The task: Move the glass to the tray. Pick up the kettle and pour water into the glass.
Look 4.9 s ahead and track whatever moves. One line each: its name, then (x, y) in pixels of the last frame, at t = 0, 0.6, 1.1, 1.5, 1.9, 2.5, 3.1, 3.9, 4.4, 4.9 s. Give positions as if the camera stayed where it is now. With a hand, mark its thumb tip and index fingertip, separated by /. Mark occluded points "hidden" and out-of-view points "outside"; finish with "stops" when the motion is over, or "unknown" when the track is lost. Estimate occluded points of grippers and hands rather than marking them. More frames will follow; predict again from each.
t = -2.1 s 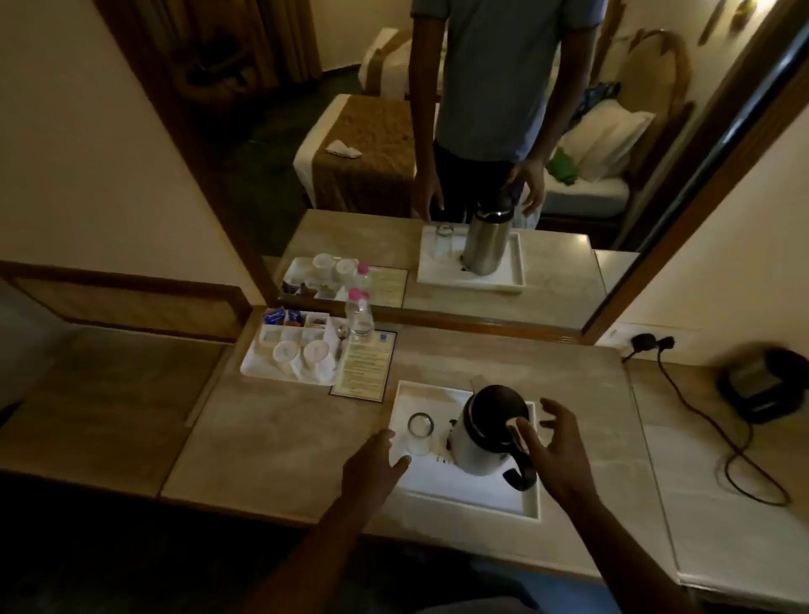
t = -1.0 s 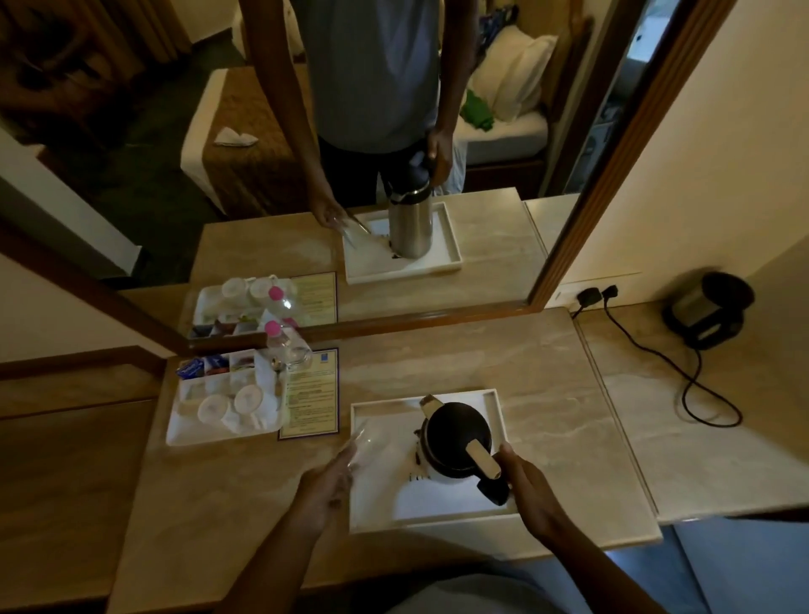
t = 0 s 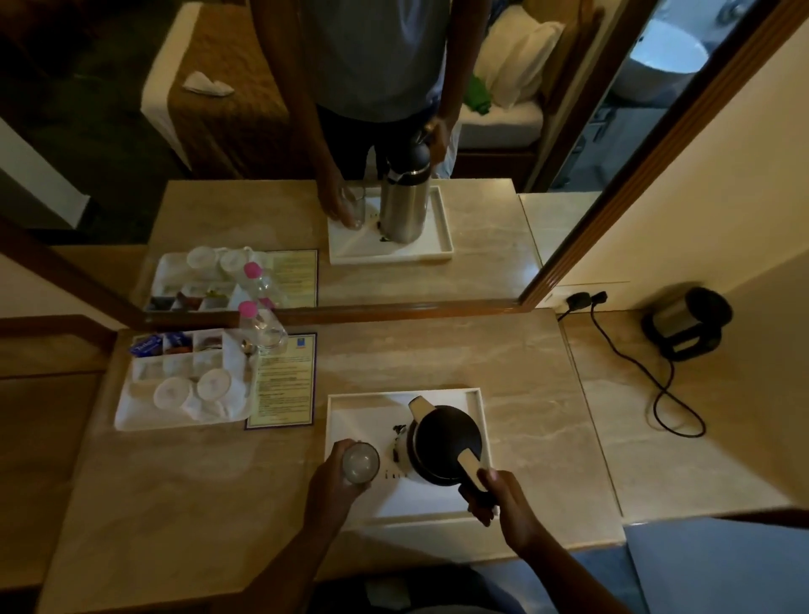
steel flask kettle with black lid and beige lever: (440, 447) (432, 452) (424, 482) (428, 478) (430, 480) (437, 477) stops
left hand: (376, 486)/(357, 443) (305, 489)/(288, 465) (289, 516)/(254, 481) stops
right hand: (479, 460)/(476, 507) (462, 459)/(489, 489) (432, 471)/(446, 507) (424, 461)/(448, 502) (417, 459)/(441, 499) (407, 454)/(437, 488) (398, 453)/(425, 483) (391, 455)/(421, 484) stops

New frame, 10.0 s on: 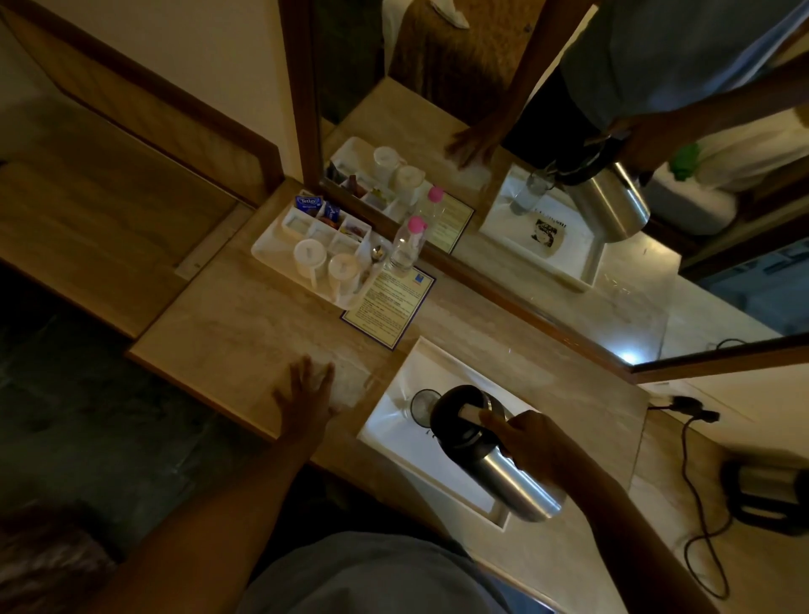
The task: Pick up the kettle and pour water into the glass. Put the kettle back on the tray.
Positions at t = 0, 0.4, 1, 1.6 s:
steel flask kettle with black lid and beige lever: (493, 453) (490, 452) (494, 432) (509, 426)
right hand: (487, 409)/(499, 455) (496, 414)/(506, 463) (554, 429)/(532, 465) (552, 475)/(542, 484)

